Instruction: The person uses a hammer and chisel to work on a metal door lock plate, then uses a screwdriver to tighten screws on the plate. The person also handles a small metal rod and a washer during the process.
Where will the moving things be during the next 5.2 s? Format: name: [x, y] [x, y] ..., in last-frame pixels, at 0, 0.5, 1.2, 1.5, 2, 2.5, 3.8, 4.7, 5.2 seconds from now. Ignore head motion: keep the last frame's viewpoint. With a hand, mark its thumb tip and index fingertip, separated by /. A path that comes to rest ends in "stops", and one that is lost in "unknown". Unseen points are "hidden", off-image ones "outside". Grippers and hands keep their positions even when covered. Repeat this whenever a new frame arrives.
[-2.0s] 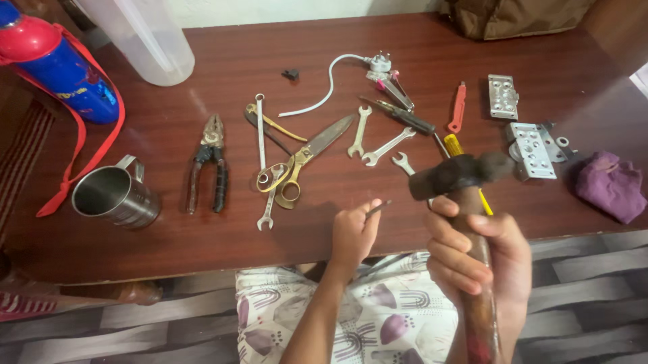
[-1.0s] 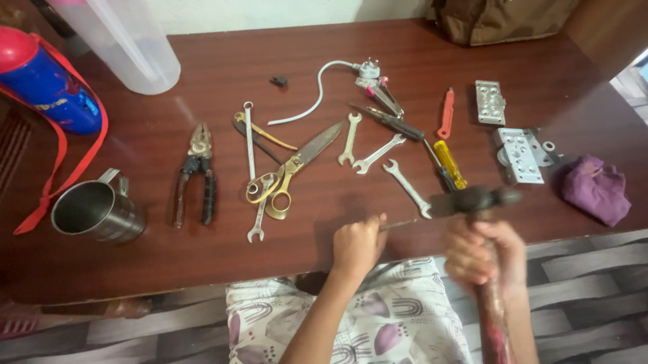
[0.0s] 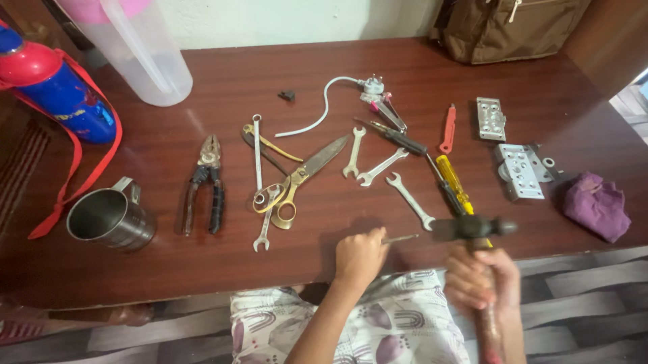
wooden-handled ball-peen hammer: [484, 301] [470, 306] [432, 297] [399, 304] [418, 311] stops
thin metal chisel rod: [387, 241] [386, 241] [314, 243] [297, 247] [296, 242] [295, 242] [371, 240] [372, 216] [383, 215]
left hand: [387, 236]/[380, 239] [385, 240]/[377, 242] [322, 226]/[327, 248] [288, 231]/[302, 247] [287, 226]/[298, 243] [280, 227]/[296, 240] [358, 248]/[346, 243] [345, 216]/[319, 191] [327, 215]/[332, 231]
right hand: [483, 252]/[484, 268] [462, 261]/[469, 277] [410, 250]/[409, 256] [373, 271]/[384, 257] [387, 255]/[406, 251] [367, 264]/[377, 232] [378, 230]/[370, 234] [383, 222]/[383, 213] [394, 221]/[389, 213]

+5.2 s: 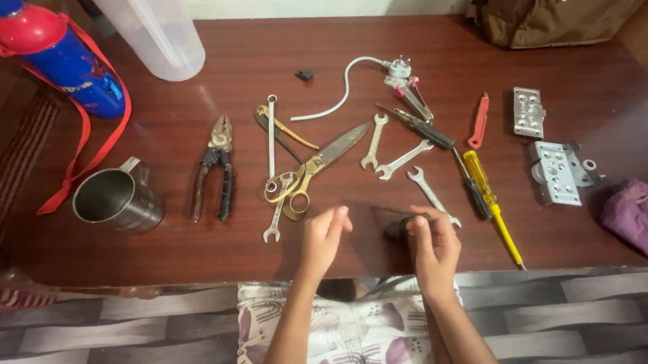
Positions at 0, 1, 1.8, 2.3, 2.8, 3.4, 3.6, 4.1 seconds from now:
thin metal chisel rod: [407, 212] [401, 224] [424, 224] [407, 222] [400, 213] [394, 216] [396, 214] [409, 206]
left hand: [346, 208]/[349, 224] [344, 219]/[344, 209] stops
right hand: [419, 220]/[414, 210] [378, 226]/[385, 222] [390, 221]/[391, 220] [384, 222]/[387, 223] [376, 218]/[379, 218] [373, 224]/[378, 223] [379, 223]/[383, 223] [386, 215]/[392, 211]

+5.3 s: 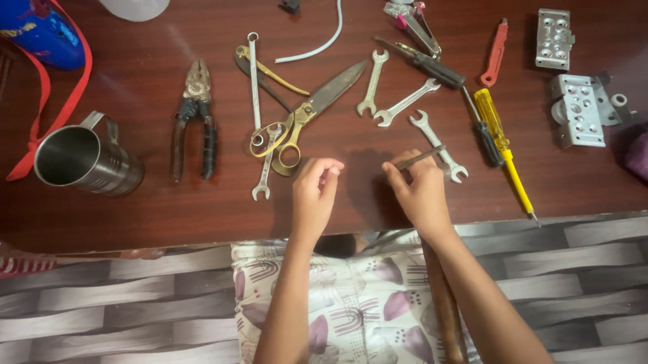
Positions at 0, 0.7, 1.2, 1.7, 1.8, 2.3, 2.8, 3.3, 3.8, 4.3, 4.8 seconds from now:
thin metal chisel rod: [413, 160] [395, 176] [399, 170] [405, 167] [398, 167] [395, 168] [368, 143] [363, 135] [317, 131] [318, 132] [334, 140]
metal bracket with white roller wheel: [578, 110] [578, 110] [578, 110] [578, 110] [578, 110] [578, 110] [578, 110] [593, 95] [406, 150] [394, 121] [568, 133]
left hand: [336, 168]/[339, 166] [337, 168]/[340, 166] [338, 169]/[340, 167] [337, 168]/[340, 165] [337, 168]/[340, 165] [351, 169]/[355, 171] [353, 168]/[352, 174] [348, 162]/[347, 171] [304, 163]/[317, 167] [305, 163]/[316, 167] [315, 166]/[322, 170]
right hand: [386, 167]/[392, 168] [366, 188]/[367, 185] [374, 177]/[376, 176] [381, 171]/[384, 171] [377, 176]/[382, 179] [373, 178]/[378, 177] [402, 167]/[404, 152] [558, 131]/[591, 109] [437, 150]/[428, 141] [428, 117]/[419, 109] [586, 119]/[591, 126]

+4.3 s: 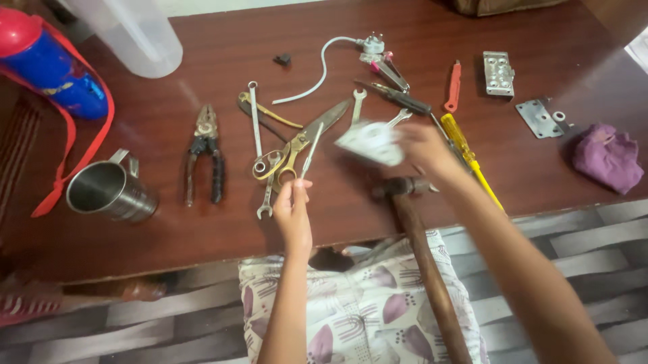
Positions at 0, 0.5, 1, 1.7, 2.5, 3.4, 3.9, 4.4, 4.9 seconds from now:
wooden-handled ball-peen hammer: [424, 258] [424, 258] [424, 258] [424, 258] [426, 253] [601, 117] [599, 109] stops
thin metal chisel rod: [310, 157] [324, 163] [326, 164] [312, 160] [342, 163] [345, 173] [346, 165] [358, 214] [342, 229]
metal bracket with white roller wheel: [372, 143] [508, 144] stops
flat metal plate with holes and two studs: [539, 118] [539, 118] [539, 118] [535, 137] [329, 204] stops
left hand: [301, 183]/[310, 187] [309, 186]/[315, 190] [311, 186]/[315, 193] [298, 186]/[309, 193] [322, 188]/[324, 180] [326, 193]/[324, 187] [322, 191]/[322, 175] [311, 212]/[313, 187] [307, 213]/[314, 187]
right hand: [402, 141]/[394, 136] [535, 138]/[542, 144] [557, 151]/[572, 141] [520, 132]/[522, 136] [433, 319]/[444, 297] [583, 139]/[594, 132] [373, 177]/[372, 167] [346, 214]/[343, 209] [334, 231]/[336, 225]

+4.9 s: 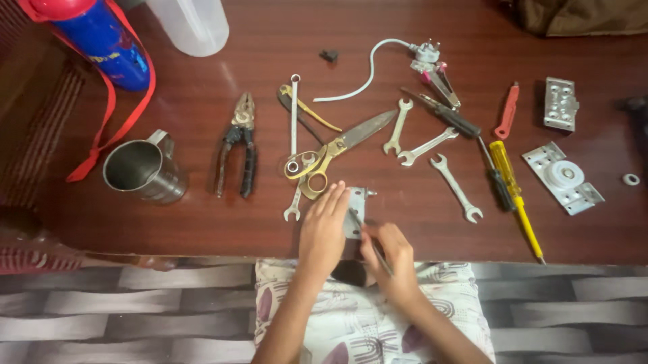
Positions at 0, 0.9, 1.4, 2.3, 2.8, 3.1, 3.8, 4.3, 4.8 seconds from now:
thin metal chisel rod: [372, 243] [366, 260] [365, 244] [370, 228] [398, 199] [395, 202] [383, 196] [389, 202] [384, 204]
left hand: [335, 218]/[347, 193] [336, 216]/[342, 186] [332, 212]/[337, 184] [332, 206]/[334, 179] [305, 209]/[303, 193] [320, 274]/[324, 258] [346, 310]/[354, 298] [342, 311]/[349, 296] [343, 314]/[348, 297]
right hand: [363, 243]/[366, 237] [357, 239]/[359, 233] [354, 232]/[357, 226] [355, 217]/[360, 216] [386, 196]/[384, 185] [379, 197]/[378, 192] [363, 200]/[363, 195] [362, 201]/[351, 194] [360, 203]/[351, 199]

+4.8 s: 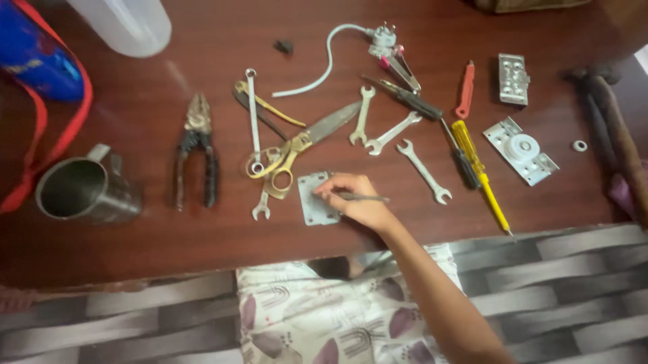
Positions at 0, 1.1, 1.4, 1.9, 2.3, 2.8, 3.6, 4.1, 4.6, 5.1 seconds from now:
thin metal chisel rod: [351, 196] [372, 198] [402, 190] [393, 195] [387, 196] [372, 199] [397, 194] [380, 174] stops
flat metal plate with holes and two studs: [318, 199] [329, 199] [333, 201] [331, 203] [333, 202] [333, 201] [327, 206] stops
left hand: [321, 311]/[324, 292] [331, 220]/[310, 191] [323, 216]/[320, 194] [323, 215]/[324, 194] [324, 214]/[326, 193] [326, 213]/[327, 192] [264, 264]/[264, 259] [247, 268]/[243, 252] [245, 236]/[237, 224] [272, 252]/[252, 230]
right hand: [326, 197]/[317, 194] [345, 197]/[342, 190] [372, 193]/[368, 187] [367, 197]/[368, 195] [363, 199]/[364, 197] [352, 197]/[353, 195] [378, 187]/[385, 202] [331, 324]/[313, 287] [294, 252]/[294, 240] [360, 276]/[355, 260]

